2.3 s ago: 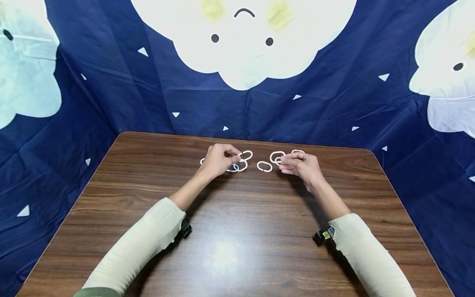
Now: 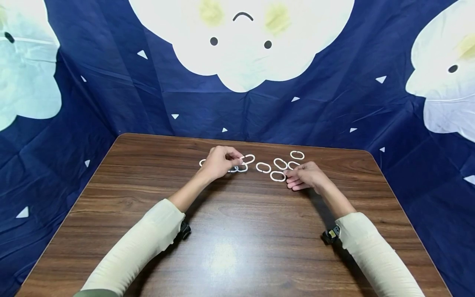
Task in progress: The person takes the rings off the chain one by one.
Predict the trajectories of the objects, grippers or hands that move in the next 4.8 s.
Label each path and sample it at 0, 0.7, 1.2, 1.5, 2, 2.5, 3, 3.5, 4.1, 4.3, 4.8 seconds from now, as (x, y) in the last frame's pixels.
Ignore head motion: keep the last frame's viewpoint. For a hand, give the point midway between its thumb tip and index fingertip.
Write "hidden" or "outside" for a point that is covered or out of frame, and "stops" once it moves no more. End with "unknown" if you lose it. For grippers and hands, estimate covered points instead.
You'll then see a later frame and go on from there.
right hand: (278, 176) (269, 166) (256, 161) (250, 160) stops

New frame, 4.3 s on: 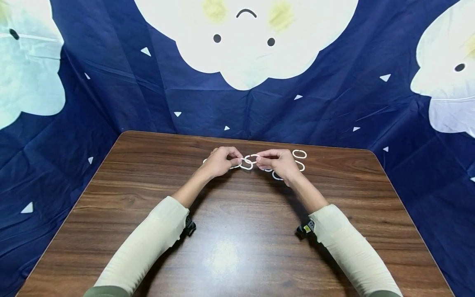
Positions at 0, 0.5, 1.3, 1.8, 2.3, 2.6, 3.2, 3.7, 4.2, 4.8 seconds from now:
white plastic ring: (252, 158) (252, 160) (252, 162) (251, 163) (254, 167) (257, 171) (260, 176) stops
right hand: (251, 158) (249, 159) (249, 159) (248, 160) (251, 165) (254, 169) (259, 177) (258, 178) (257, 176) (248, 165)

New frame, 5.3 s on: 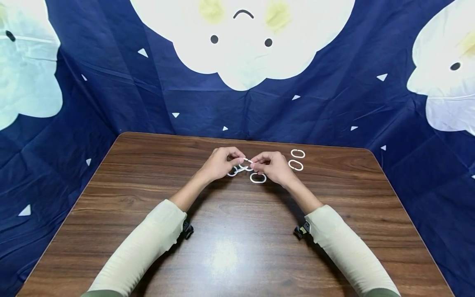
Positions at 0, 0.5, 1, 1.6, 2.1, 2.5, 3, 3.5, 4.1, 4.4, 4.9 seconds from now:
white plastic ring: (247, 164) (247, 164) (249, 159) (249, 154) (250, 152) (249, 149) (248, 148) (249, 148) (250, 151) stops
white plastic ring: hidden hidden (243, 165) (246, 162) (250, 161) (251, 160) (251, 160) (251, 159) (249, 156) (248, 154) (247, 151)
right hand: (244, 164) (246, 163) (248, 158) (249, 153) (250, 151) (249, 149) (249, 148) (249, 148) (250, 150) (250, 152) (251, 155)

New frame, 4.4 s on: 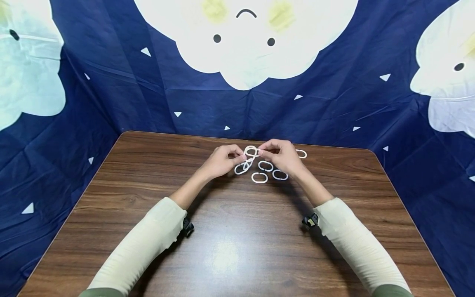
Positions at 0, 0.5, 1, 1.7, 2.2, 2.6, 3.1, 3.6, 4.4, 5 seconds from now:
white plastic ring: (252, 152) (253, 153) (254, 154) (257, 154) (265, 152) stops
right hand: (252, 152) (253, 155) (252, 157) (254, 156) (262, 154) (263, 156) (262, 157) (263, 158) (260, 160) (255, 154)

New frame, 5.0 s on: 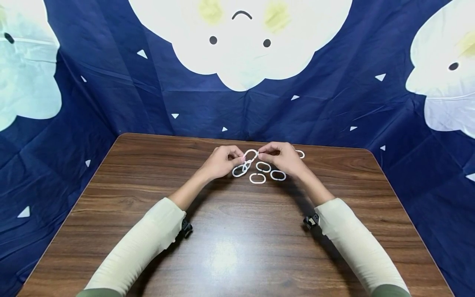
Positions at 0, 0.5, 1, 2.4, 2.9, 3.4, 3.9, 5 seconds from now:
left hand: (238, 160) (239, 161) (240, 162) (237, 170) (237, 168) stops

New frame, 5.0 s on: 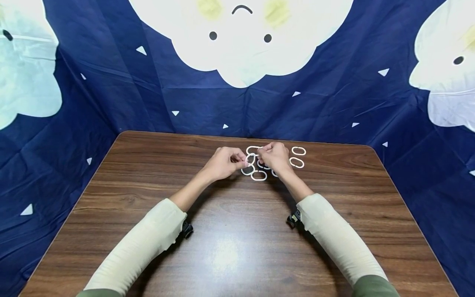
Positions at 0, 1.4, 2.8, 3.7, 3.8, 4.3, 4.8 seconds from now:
white plastic ring: (254, 151) (272, 151) (299, 156) (315, 160) (315, 161) stops
right hand: (253, 152) (273, 151) (300, 156) (316, 161) stops

